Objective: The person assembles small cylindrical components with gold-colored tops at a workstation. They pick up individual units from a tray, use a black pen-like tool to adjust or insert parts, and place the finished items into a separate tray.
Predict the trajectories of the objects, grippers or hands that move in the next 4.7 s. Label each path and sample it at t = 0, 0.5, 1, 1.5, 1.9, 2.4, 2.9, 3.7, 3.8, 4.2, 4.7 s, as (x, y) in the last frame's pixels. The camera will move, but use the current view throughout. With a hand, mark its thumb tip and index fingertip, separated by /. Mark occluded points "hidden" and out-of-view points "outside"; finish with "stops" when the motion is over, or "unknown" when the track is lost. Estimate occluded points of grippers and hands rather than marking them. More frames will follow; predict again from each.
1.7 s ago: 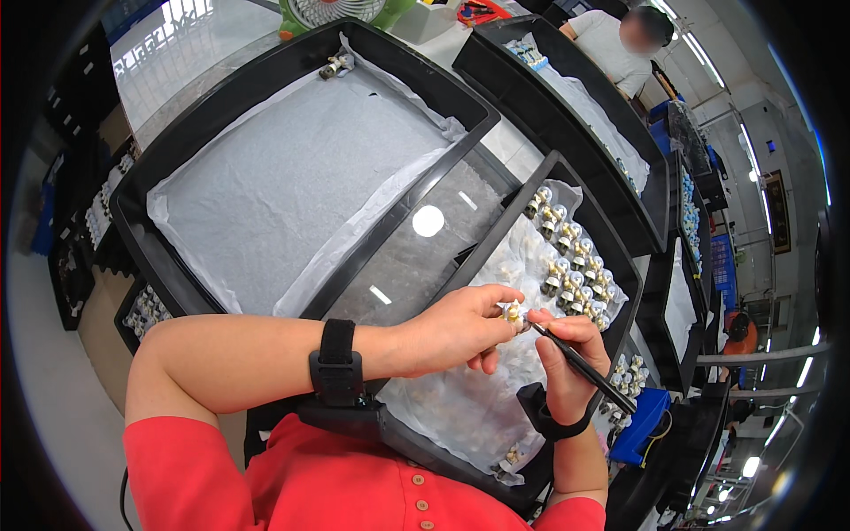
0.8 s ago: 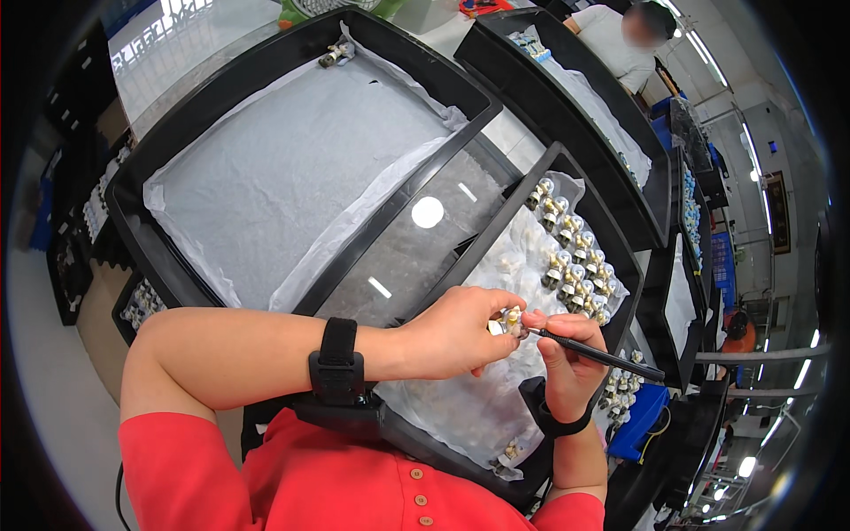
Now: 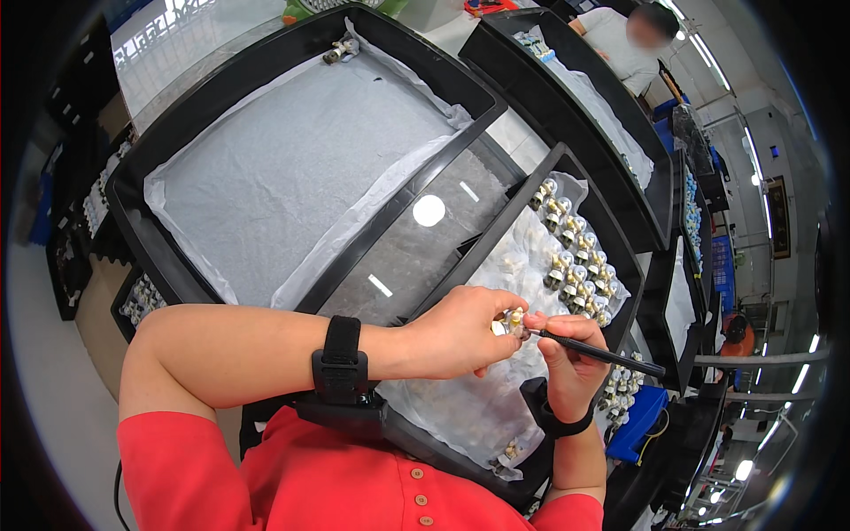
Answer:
white and gold figurine: (510, 323) (511, 323) (511, 323) (511, 323) (512, 323) (512, 322) (502, 316) (488, 300) (487, 298) (493, 306) (500, 306)
black pen-like craft knife: (596, 352) (598, 352) (597, 352) (597, 350) (598, 350) (596, 352) (567, 326) (609, 382) (609, 382) (609, 382) hidden
red sanding stick: hidden hidden hidden hidden hidden hidden hidden (573, 376) (573, 376) (617, 379) (584, 343)
left hand: (522, 341)/(524, 313) (521, 342)/(525, 314) (521, 343)/(525, 315) (521, 342)/(524, 314) (523, 341)/(526, 313) (521, 341)/(526, 315) (512, 339)/(521, 305) (488, 321)/(500, 286) (485, 321)/(500, 285) (488, 330)/(507, 292) (507, 336)/(520, 291)
right hand: (537, 342)/(550, 328) (539, 343)/(550, 329) (539, 344)/(551, 330) (539, 343)/(551, 329) (541, 343)/(553, 329) (539, 344)/(551, 330) (552, 344)/(555, 328) (581, 397)/(594, 392) (579, 383)/(590, 381) (626, 370)/(623, 363) (571, 345)/(578, 327)

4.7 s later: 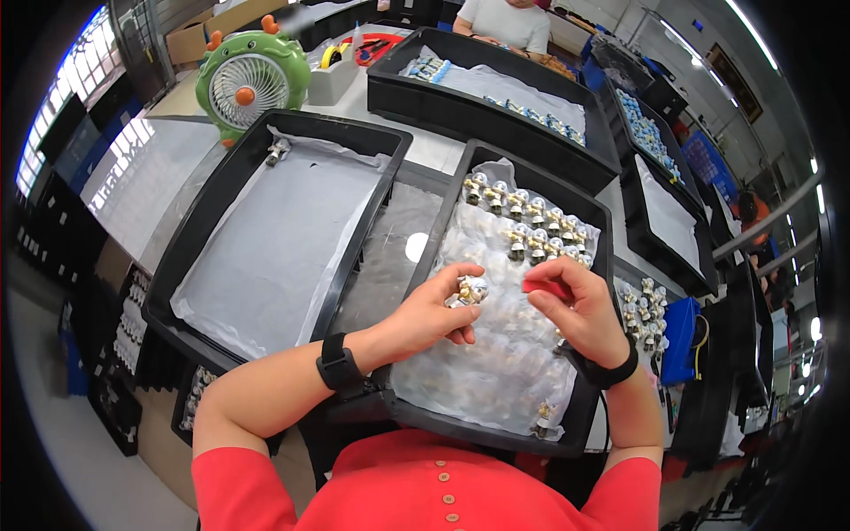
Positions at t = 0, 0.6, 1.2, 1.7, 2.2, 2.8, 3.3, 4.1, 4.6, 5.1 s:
white and gold figurine: (467, 292) (474, 302) (475, 305) (476, 307) (478, 303) (481, 310) (487, 319) (490, 327) stops
red sanding stick: (545, 288) (497, 305) (501, 310) (497, 309) (531, 309) (513, 308) (499, 320) (502, 329) (510, 323) (498, 332)
left hand: (480, 312)/(483, 274) (489, 321)/(486, 283) (483, 326)/(484, 283) (480, 327)/(484, 279) (487, 328)/(485, 279) (490, 325)/(488, 293) (490, 331)/(493, 304) (487, 340)/(491, 316) (488, 338)/(494, 313) (487, 341)/(492, 322)
right hand: (536, 296)/(535, 278) (499, 312)/(499, 300) (496, 318)/(497, 308) (489, 315)/(494, 302) (511, 307)/(527, 304) (510, 317)/(505, 299) (509, 330)/(500, 317) (510, 338)/(504, 325) (510, 339)/(511, 321) (505, 342)/(500, 324)

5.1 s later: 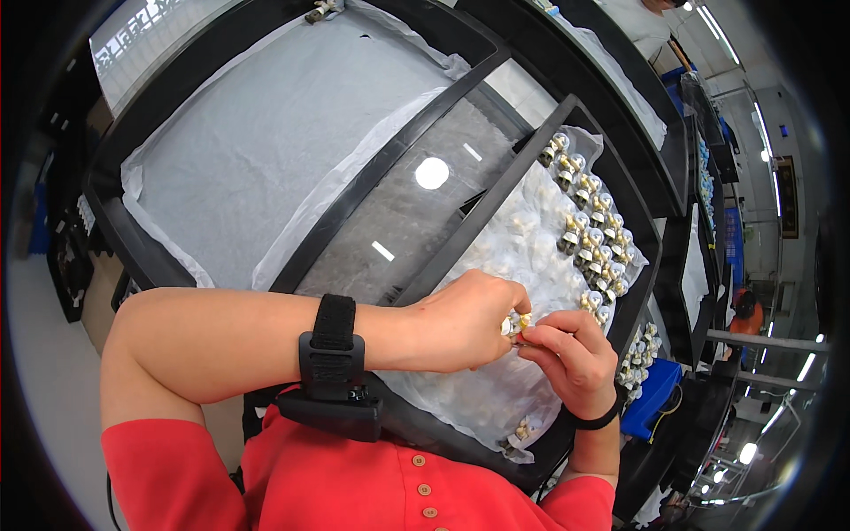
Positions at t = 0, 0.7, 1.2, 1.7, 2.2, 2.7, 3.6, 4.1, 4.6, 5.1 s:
white and gold figurine: (515, 324) (513, 325) (515, 324) (514, 325) (512, 325) (510, 325) (520, 316) (519, 310) (506, 285) (506, 278)
red sanding stick: (523, 337) (541, 336) (527, 342) (531, 335) (530, 338) (546, 332) (575, 321) (580, 318) (579, 290) (581, 299)
left hand: (506, 341)/(516, 315) (507, 340)/(515, 315) (508, 338)/(521, 311) (506, 338)/(519, 314) (508, 339)/(518, 315) (505, 336)/(514, 314) (520, 333)/(541, 300) (520, 328)/(545, 289) (514, 310)/(526, 266) (505, 309)/(527, 256)
right hand: (523, 348)/(531, 330) (552, 343)/(546, 331) (540, 348)/(536, 335) (552, 342)/(538, 334) (540, 342)/(535, 333) (537, 343)/(522, 334) (562, 325)/(580, 319) (562, 317)/(572, 304) (583, 298)/(577, 283) (594, 309)/(566, 283)

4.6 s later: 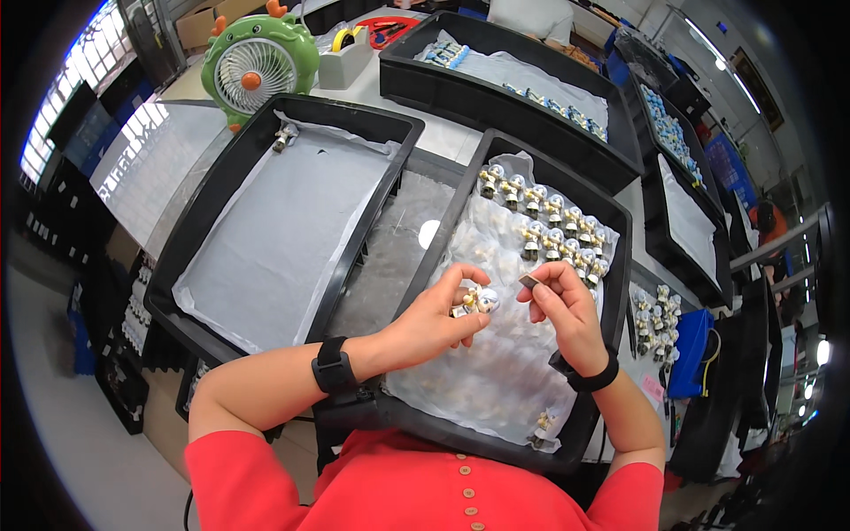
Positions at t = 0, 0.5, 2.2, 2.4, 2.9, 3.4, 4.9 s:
white and gold figurine: (474, 303) (475, 298) (482, 316) (484, 318) stops
red sanding stick: (533, 284) (533, 290) (496, 324) stops
left hand: (485, 319)/(488, 283) (478, 322)/(490, 276) (472, 339)/(501, 291) (474, 339)/(504, 292) (473, 338)/(506, 294) (474, 340)/(509, 296) (478, 340)/(512, 298)
right hand: (538, 289)/(531, 280) (545, 294)/(519, 283) (503, 333)/(510, 330) stops

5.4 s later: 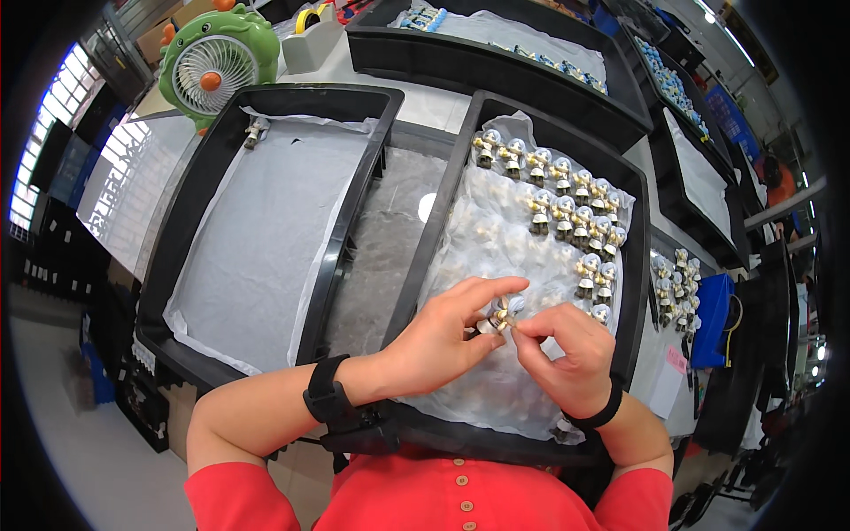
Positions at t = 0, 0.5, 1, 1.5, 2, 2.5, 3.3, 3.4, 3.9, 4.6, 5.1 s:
red sanding stick: (514, 325) (514, 324) (512, 321) (515, 325) (515, 321) (518, 318) (516, 321) (516, 323) (514, 321) (516, 320) (528, 305)
right hand: (525, 332)/(530, 331) (525, 333)/(529, 332) (523, 330)/(525, 330) (527, 332)/(529, 332) (527, 326)/(531, 325) (528, 325)/(534, 323) (527, 327)/(530, 326) (528, 330)/(532, 329) (524, 328)/(527, 327) (524, 327)/(528, 326) (535, 313)/(544, 311)

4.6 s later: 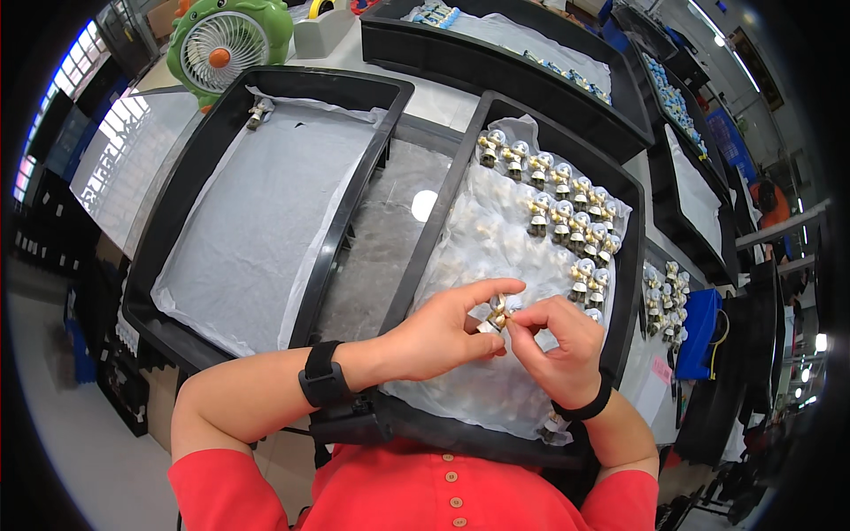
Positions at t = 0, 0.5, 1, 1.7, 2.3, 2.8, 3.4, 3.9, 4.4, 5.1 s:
red sanding stick: (511, 316) (525, 302) (523, 301) (516, 308) (575, 288) (570, 280) (543, 307) (543, 323) (537, 333) (536, 332)
left hand: (503, 344)/(518, 284) (500, 326)/(511, 278) (503, 329)/(509, 275) (497, 339)/(517, 278) (505, 333)/(518, 273) (508, 331)/(518, 272) (506, 337)/(519, 277) stops
right hand: (519, 324)/(524, 322) (531, 310)/(540, 308) (532, 311)/(537, 312) (530, 314)/(534, 306) (575, 273)/(567, 241) (566, 287)/(565, 252) (522, 317)/(540, 292) (522, 321)/(537, 309) (520, 325)/(534, 315) (519, 326)/(533, 316)

